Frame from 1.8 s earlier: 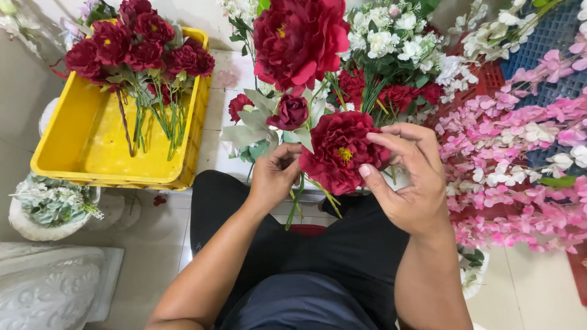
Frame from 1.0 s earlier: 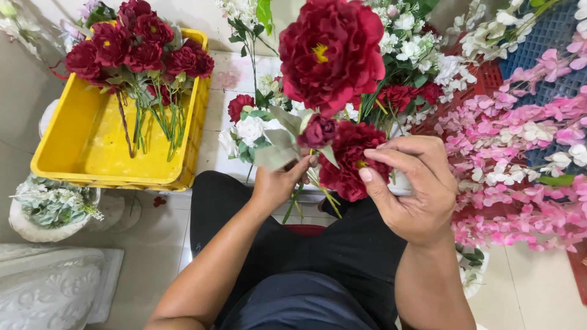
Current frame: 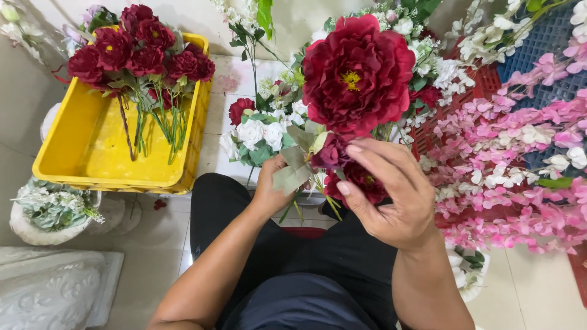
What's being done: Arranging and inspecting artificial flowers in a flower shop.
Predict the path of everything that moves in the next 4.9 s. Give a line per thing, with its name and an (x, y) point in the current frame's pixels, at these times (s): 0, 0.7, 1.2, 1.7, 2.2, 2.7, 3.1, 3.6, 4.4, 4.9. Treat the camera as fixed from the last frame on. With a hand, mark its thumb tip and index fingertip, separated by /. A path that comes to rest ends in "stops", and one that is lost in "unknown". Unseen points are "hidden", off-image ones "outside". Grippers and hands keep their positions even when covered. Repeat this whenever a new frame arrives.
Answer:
red artificial peony stem with two blooms and a bud: (341, 133) (315, 128) (311, 126) (311, 119) (314, 119) (320, 122) (314, 116) (313, 119) (315, 122) (321, 120)
right hand: (341, 179)/(349, 151) (379, 158)/(380, 153) (366, 178)/(380, 151) (376, 161)/(376, 164) (373, 159)/(367, 158) (374, 157)/(371, 149) (378, 157)/(374, 151) (378, 159)/(366, 152) (371, 164)/(364, 151) (352, 168)/(362, 146)

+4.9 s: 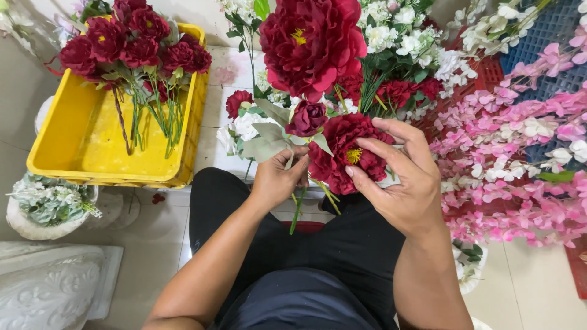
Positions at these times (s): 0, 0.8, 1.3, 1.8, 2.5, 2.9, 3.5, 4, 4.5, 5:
red artificial peony stem with two blooms and a bud: (319, 113) (309, 98) (309, 98) (313, 101) (316, 91) (331, 85) (314, 76) (333, 73) (341, 74) (333, 74)
left hand: (306, 158)/(309, 155) (303, 152)/(306, 145) (309, 153)/(314, 151) (315, 162)/(320, 161) (309, 147)/(312, 148) (318, 135)/(316, 133) (317, 123)/(317, 125) (317, 123)/(318, 128) (327, 126)/(327, 124) (320, 116)/(321, 126)
right hand: (351, 163)/(362, 140) (356, 164)/(385, 120) (345, 168)/(383, 116) (354, 162)/(383, 119) (349, 163)/(410, 107) (310, 194)/(313, 177) (317, 186)/(304, 178) (305, 185)/(293, 178) (319, 176)/(306, 168) (317, 180)/(303, 176)

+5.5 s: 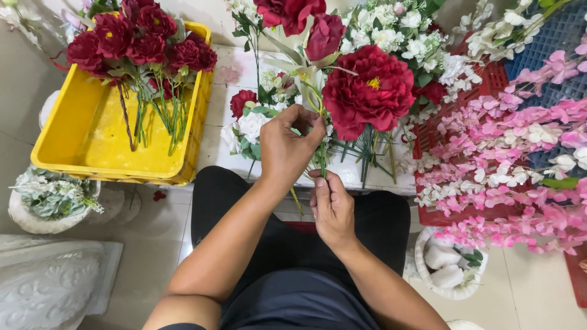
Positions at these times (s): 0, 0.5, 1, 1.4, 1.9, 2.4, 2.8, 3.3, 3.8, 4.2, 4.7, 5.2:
red artificial peony stem with two blooms and a bud: (330, 73) (348, 70) (344, 72) (351, 74) (354, 73) (344, 71) (347, 69) (345, 68) (336, 71) (328, 76) (325, 86) (329, 82)
left hand: (319, 121)/(316, 122) (327, 127)/(328, 123) (328, 121)/(308, 99) (327, 126)/(328, 119) (330, 131)/(335, 128) (329, 143)/(333, 133) (324, 134)/(332, 126) (325, 130)/(327, 128) (316, 106)/(320, 93) (311, 115)/(313, 122) (308, 117)/(312, 121) (319, 120)/(316, 122)
right hand: (323, 180)/(309, 176) (326, 178)/(311, 174) (324, 181)/(310, 175) (326, 180)/(312, 175) (328, 181)/(315, 175) (329, 178)/(315, 173) (331, 177)/(317, 170) (330, 179)/(316, 172) (326, 181)/(313, 175) (321, 185)/(307, 179) (314, 193)/(302, 184) (318, 188)/(306, 182)

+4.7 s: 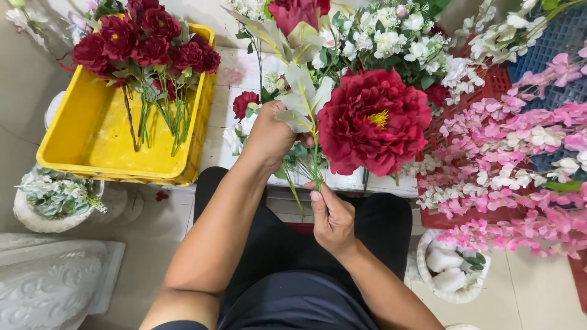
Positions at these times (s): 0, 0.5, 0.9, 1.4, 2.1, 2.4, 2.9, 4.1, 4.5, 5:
red artificial peony stem with two blooms and a bud: (328, 87) (333, 83) (283, 95) (302, 85) (328, 81) (344, 93) (356, 98) (359, 104) (340, 90) (340, 95)
left hand: (312, 118)/(315, 122) (322, 121)/(319, 123) (324, 133)/(317, 127) (337, 152)/(328, 138) (326, 159)/(327, 150) (327, 170)/(329, 162) (324, 167)/(320, 164) (317, 152)/(318, 151) (310, 148)/(311, 148) (309, 154)/(315, 154)
right hand: (316, 194)/(304, 185) (320, 189)/(309, 182) (319, 187)/(309, 186) (322, 182)/(316, 177) (348, 155)/(354, 139) (352, 126)/(358, 101) (346, 128)/(345, 109) (349, 147)/(341, 143) (364, 140)/(370, 132) (354, 147)/(390, 116)

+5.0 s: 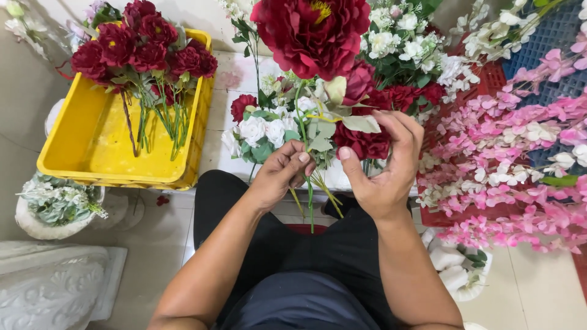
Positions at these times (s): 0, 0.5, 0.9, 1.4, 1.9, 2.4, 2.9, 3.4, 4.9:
red artificial peony stem with two blooms and a bud: (334, 95) (320, 94) (309, 92) (317, 105) (323, 116) (327, 128) (331, 125) (329, 131) (342, 134)
left hand: (305, 155)/(311, 155) (307, 146)/(306, 139) (299, 145)/(302, 140) (302, 150)/(303, 145) (303, 155)/(299, 167) (300, 165)/(301, 158) (307, 163)/(301, 161) (323, 167)/(314, 170) (316, 168)/(309, 169)
right hand: (347, 146)/(381, 114) (343, 150)/(360, 131) (334, 167)/(344, 143) (351, 153)/(349, 146) (362, 161)/(373, 141) (327, 166)/(330, 154) (316, 177)/(319, 179) (324, 167)/(326, 164) (318, 172)/(318, 156)

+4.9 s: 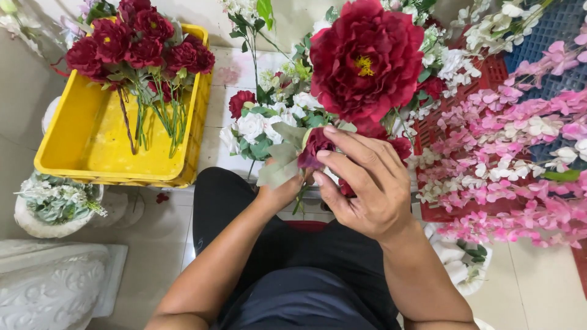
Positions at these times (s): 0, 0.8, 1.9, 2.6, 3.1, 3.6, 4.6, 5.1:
red artificial peony stem with two blooms and a bud: (341, 130) (332, 132) (339, 142) (343, 135) (357, 138) (359, 151) (340, 155) (360, 152)
left hand: (316, 165)/(308, 166) (319, 170)/(317, 172) (311, 168)/(316, 173) (307, 168)/(316, 160) (308, 173)/(302, 180) (314, 174)/(312, 180) (311, 196)/(311, 202) (320, 181)/(316, 194)
right hand: (316, 170)/(316, 153) (301, 176)/(298, 163) (368, 145)/(377, 126) (406, 121)/(417, 118) (407, 121)/(414, 112) (410, 122)/(472, 55) (401, 143)/(413, 100) (410, 126)/(423, 86)

